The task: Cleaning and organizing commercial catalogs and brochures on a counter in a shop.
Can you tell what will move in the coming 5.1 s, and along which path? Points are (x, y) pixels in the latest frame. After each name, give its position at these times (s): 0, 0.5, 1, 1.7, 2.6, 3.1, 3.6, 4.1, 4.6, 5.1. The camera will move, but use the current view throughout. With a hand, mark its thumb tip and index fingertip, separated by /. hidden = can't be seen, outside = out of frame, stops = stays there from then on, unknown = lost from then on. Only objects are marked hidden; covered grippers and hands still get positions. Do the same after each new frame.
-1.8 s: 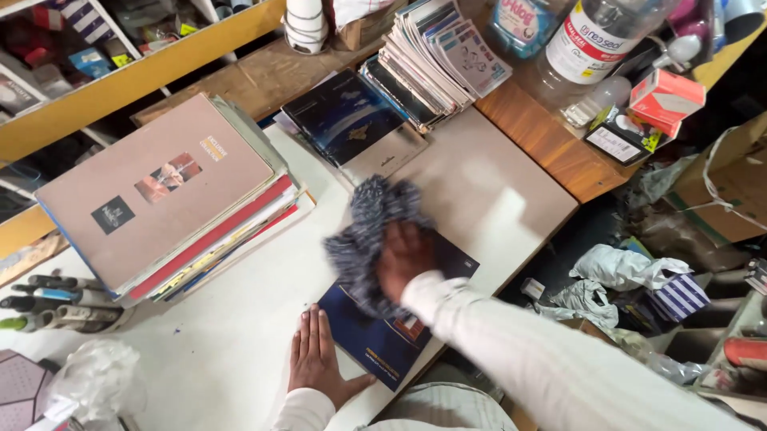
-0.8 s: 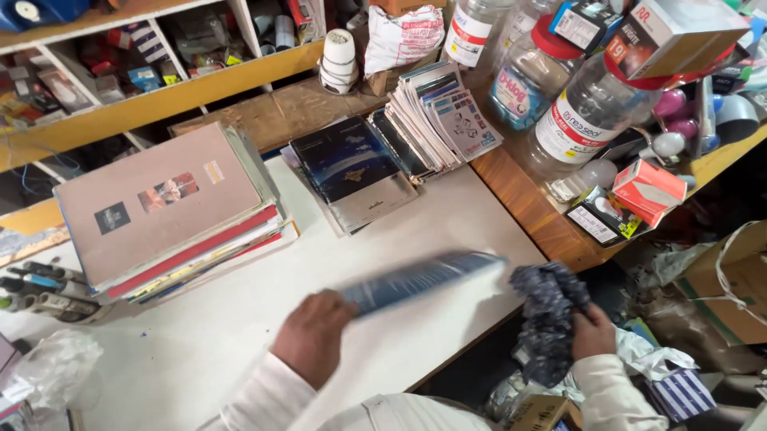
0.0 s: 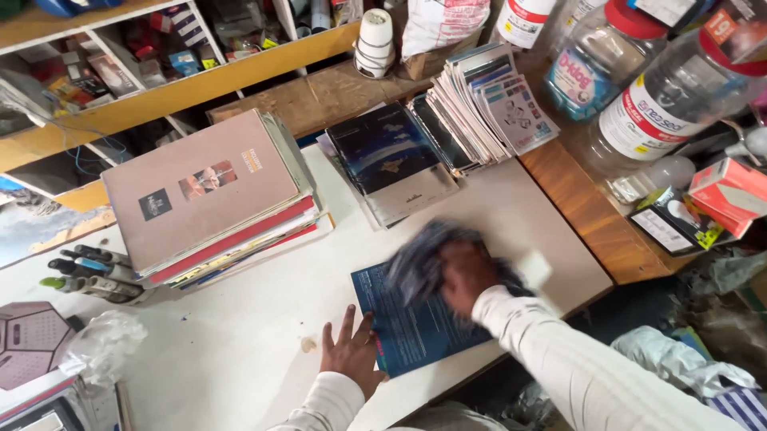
dark blue patterned cloth: (437, 261) (407, 311) (411, 272) (493, 306) (549, 310) (463, 230) (478, 212) (480, 326) (449, 253) (523, 308)
navy blue Havells catalog: (429, 309) (445, 285) (452, 300) (448, 290) (433, 290) (436, 290) (436, 286) (421, 293) (451, 316) (410, 339)
left hand: (384, 380)/(370, 336) (391, 363)/(376, 333) (392, 369)/(378, 320) (421, 350)/(424, 327) (371, 341)/(361, 314) (395, 366)/(397, 345) (413, 360)/(399, 352) (377, 324)/(387, 277) (402, 317)/(400, 309) (358, 337)/(360, 311)
right hand: (446, 285)/(448, 274) (422, 357)/(406, 326) (426, 298)/(412, 272) (492, 353)/(489, 331) (557, 284)/(560, 279) (453, 289)/(455, 260) (495, 236)/(497, 221) (520, 330)/(516, 315) (428, 311)/(426, 269) (492, 297)/(495, 276)

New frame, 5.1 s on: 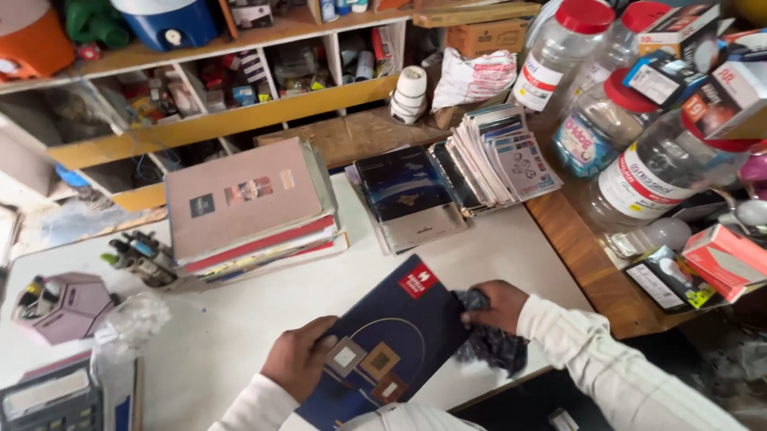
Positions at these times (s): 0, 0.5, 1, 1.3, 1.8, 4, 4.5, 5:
dark blue patterned cloth: (489, 335) (476, 340) (451, 296) (507, 263) (454, 360) hidden (472, 356) (370, 344)
navy blue Havells catalog: (381, 350) (378, 349) (375, 299) (394, 299) (385, 247) (412, 190) stops
pinkish-brown catalog with black back: (242, 198) (242, 198) (242, 198) (242, 198) (242, 198) (252, 190) (352, 288) (365, 314)
left hand: (334, 337)/(339, 315) (380, 301)/(375, 295) (362, 249)/(350, 252) (363, 247)/(356, 251) (334, 215)/(332, 220) (263, 226)/(271, 207) (293, 277)/(288, 272) (341, 377)/(332, 330)
right hand: (461, 322)/(468, 304) (460, 313)/(470, 303) (472, 270)/(467, 277) (536, 240)/(514, 248) (483, 325)/(467, 324) unknown

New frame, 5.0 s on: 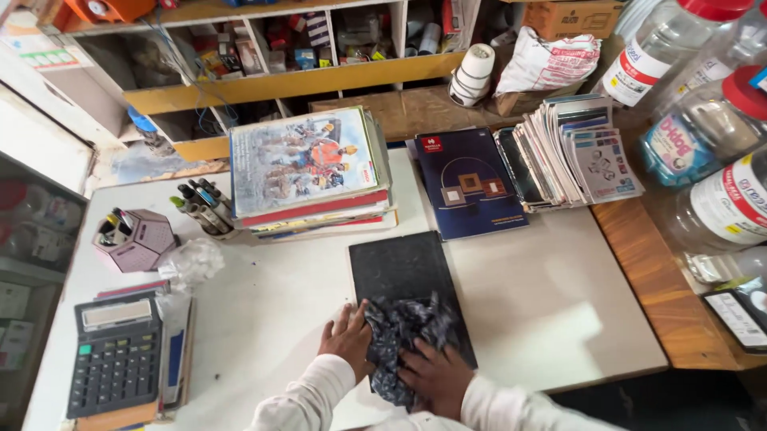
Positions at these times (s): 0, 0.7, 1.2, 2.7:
dark blue patterned cloth: (410, 341) (343, 262) (424, 296) (523, 317)
pinkish-brown catalog with black back: (407, 309) (410, 316) (405, 316) (441, 292)
left hand: (376, 369)/(372, 320) (378, 375)/(354, 317) (376, 383)/(366, 316) (479, 201)/(444, 160)
right hand: (417, 374)/(404, 341) (369, 287)/(361, 270) (416, 350)/(411, 318) (508, 346)/(511, 340)

